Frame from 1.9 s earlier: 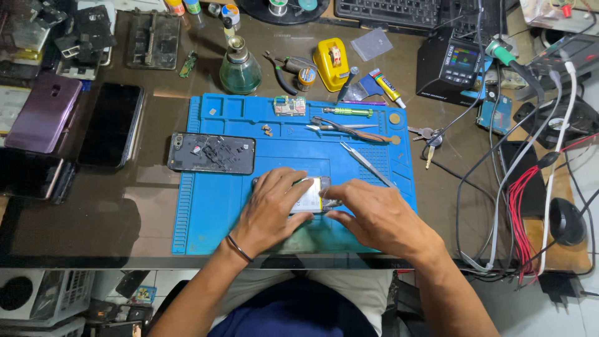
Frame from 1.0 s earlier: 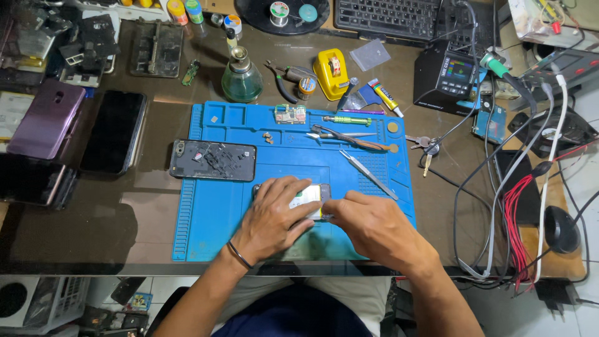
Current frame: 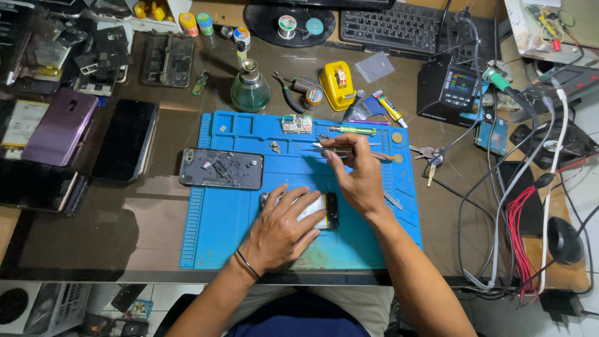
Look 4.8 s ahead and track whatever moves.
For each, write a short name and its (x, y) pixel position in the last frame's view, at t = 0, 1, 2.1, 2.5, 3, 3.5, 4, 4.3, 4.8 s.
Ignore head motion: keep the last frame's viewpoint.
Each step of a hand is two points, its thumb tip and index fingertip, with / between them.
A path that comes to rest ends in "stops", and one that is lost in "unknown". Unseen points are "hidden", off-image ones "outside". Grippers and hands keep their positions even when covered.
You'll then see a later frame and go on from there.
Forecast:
silver precision screwdriver: (339, 151) (387, 220) (393, 245) (392, 243) (380, 239) (365, 230) (349, 221) stops
left hand: (319, 230)/(325, 213) (340, 222)/(334, 204) (344, 226)/(339, 229) (343, 229)/(334, 230) (326, 225)/(327, 224) (328, 227)/(331, 225) (328, 224)/(328, 221) (329, 224)/(327, 221) (323, 216)/(327, 214)
right hand: (328, 152)/(337, 141) (383, 223)/(399, 211) (387, 250)/(405, 236) (384, 249)/(405, 234) (373, 243)/(387, 225) (357, 235)/(346, 223) (340, 227)/(345, 216) (348, 227)/(339, 207) (342, 227)/(333, 202)

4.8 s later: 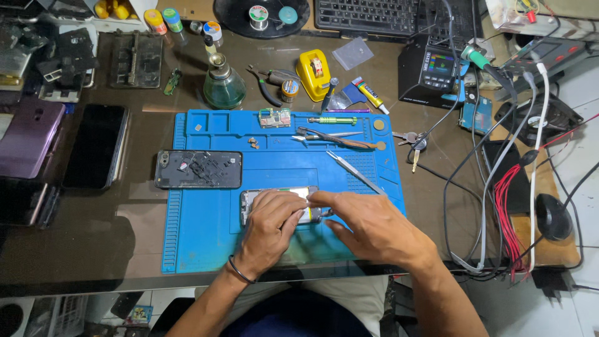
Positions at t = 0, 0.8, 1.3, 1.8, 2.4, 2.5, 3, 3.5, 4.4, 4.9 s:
silver precision screwdriver: (328, 213) (355, 214) (356, 219) (356, 221) (358, 224) (355, 226) (329, 221) hidden hidden hidden
left hand: (303, 211)/(308, 208) (310, 219)/(302, 216) (309, 225)/(300, 222) (310, 224)/(301, 223) (316, 230)/(308, 207) (313, 231)/(308, 208) (310, 225)/(311, 208) (330, 233)/(320, 206) (327, 229)/(319, 217) (331, 226)/(317, 210)
right hand: (321, 220)/(309, 196) (346, 224)/(358, 191) (348, 225)/(368, 196) (348, 227)/(368, 197) (348, 231)/(361, 202) (345, 232)/(355, 204) (320, 231)/(320, 205) (321, 215)/(332, 220) (320, 214)/(326, 214) (314, 215)/(328, 216)

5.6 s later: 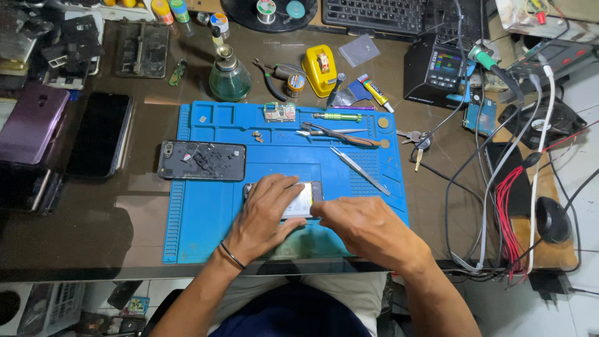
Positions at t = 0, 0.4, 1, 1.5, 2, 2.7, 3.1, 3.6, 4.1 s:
silver precision screwdriver: hidden (338, 197) (317, 135) (317, 139) (324, 141) (367, 213) (369, 217) (369, 218) (366, 214)
left hand: (303, 222)/(304, 186) (302, 221)/(301, 189) (304, 219)/(300, 192) (297, 205)/(295, 186) (285, 183)/(282, 164) (326, 212)/(320, 203) (322, 213)/(320, 210) (290, 173)/(285, 172) (284, 171)/(286, 167)
right hand: (319, 215)/(322, 218) (328, 203)/(324, 179) (307, 134)/(314, 118) (307, 137)/(315, 121) (317, 143)/(327, 123) (366, 218)/(382, 201) (368, 222)/(384, 205) (363, 221)/(379, 206) (360, 217)/(377, 202)

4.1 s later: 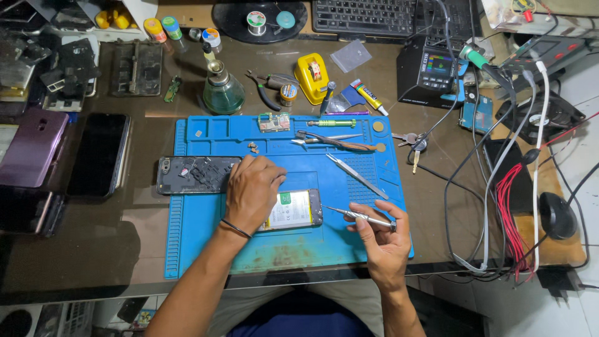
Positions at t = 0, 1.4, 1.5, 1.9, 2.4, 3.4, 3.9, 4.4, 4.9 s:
silver precision screwdriver: (365, 218) (355, 220) (355, 220) (357, 223) (355, 227) (340, 202) (329, 195) (334, 195) (340, 204)
left hand: (283, 179)/(285, 175) (305, 202)/(296, 204) (305, 203)/(296, 207) (307, 205)/(298, 207) (309, 217)/(302, 216) (309, 227)/(306, 204) (308, 228)/(305, 206) (306, 228)/(301, 204) (312, 232)/(301, 216)
right hand: (360, 222)/(376, 206) (349, 227)/(367, 206) (348, 227)/(366, 207) (349, 228)/(368, 208) (348, 233)/(366, 211) (338, 206)/(331, 183) (327, 201)/(319, 181) (331, 202)/(319, 177) (345, 210)/(325, 178)

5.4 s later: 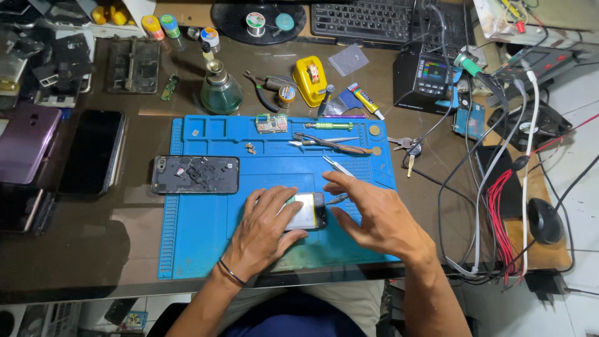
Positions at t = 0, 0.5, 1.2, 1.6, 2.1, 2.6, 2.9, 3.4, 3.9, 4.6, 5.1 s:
silver precision screwdriver: (338, 199) (339, 199) (314, 175) (322, 179) (355, 201) (357, 202) (356, 202) (357, 203) (366, 200) (339, 190) (324, 186)
left hand: (303, 233)/(300, 207) (291, 231)/(291, 205) (270, 209)/(267, 195) (269, 204)/(266, 193) (313, 210)/(310, 199) (310, 208)/(309, 206) (310, 208)/(309, 207) (309, 207)/(309, 207) (303, 211)/(302, 207) stops
right hand: (336, 209)/(324, 176) (336, 205)/(325, 175) (309, 182)/(314, 152) (319, 186)/(328, 156) (357, 201)/(371, 172) (357, 203)/(372, 173) (358, 203)/(372, 174) (354, 206)/(368, 176) (359, 206)/(378, 176) (334, 197)/(332, 167) (320, 197)/(318, 180)

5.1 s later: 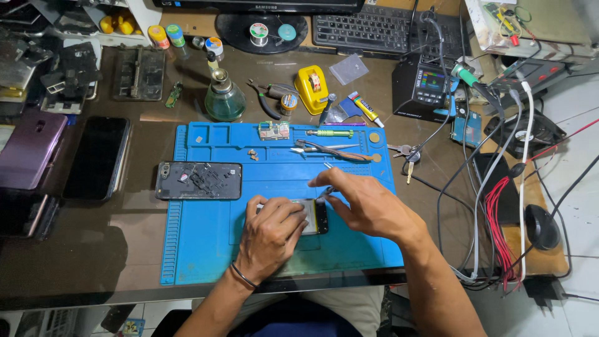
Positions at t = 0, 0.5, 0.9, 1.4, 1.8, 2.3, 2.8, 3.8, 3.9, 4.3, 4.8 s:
silver precision screwdriver: (326, 193) (325, 191) (328, 186) (328, 185) (328, 190) (327, 190) (338, 207) (355, 205) (357, 199) (354, 198) (338, 195)
left hand: (306, 219)/(305, 218) (305, 216)/(303, 217) (306, 216)/(304, 216) (304, 213)/(301, 215) (296, 207)/(293, 212) (301, 210)/(297, 211) (301, 213)/(294, 215) (314, 225)/(305, 206) (314, 226)/(306, 210) (314, 227)/(304, 216) (313, 228)/(303, 217)
right hand: (322, 204)/(320, 186) (321, 201)/(316, 179) (320, 195)/(313, 171) (322, 193)/(315, 170) (323, 198)/(315, 169) (323, 196)/(312, 169) (328, 214)/(344, 179) (346, 209)/(359, 179) (352, 203)/(363, 173) (348, 201)/(355, 169) (334, 199)/(324, 177)

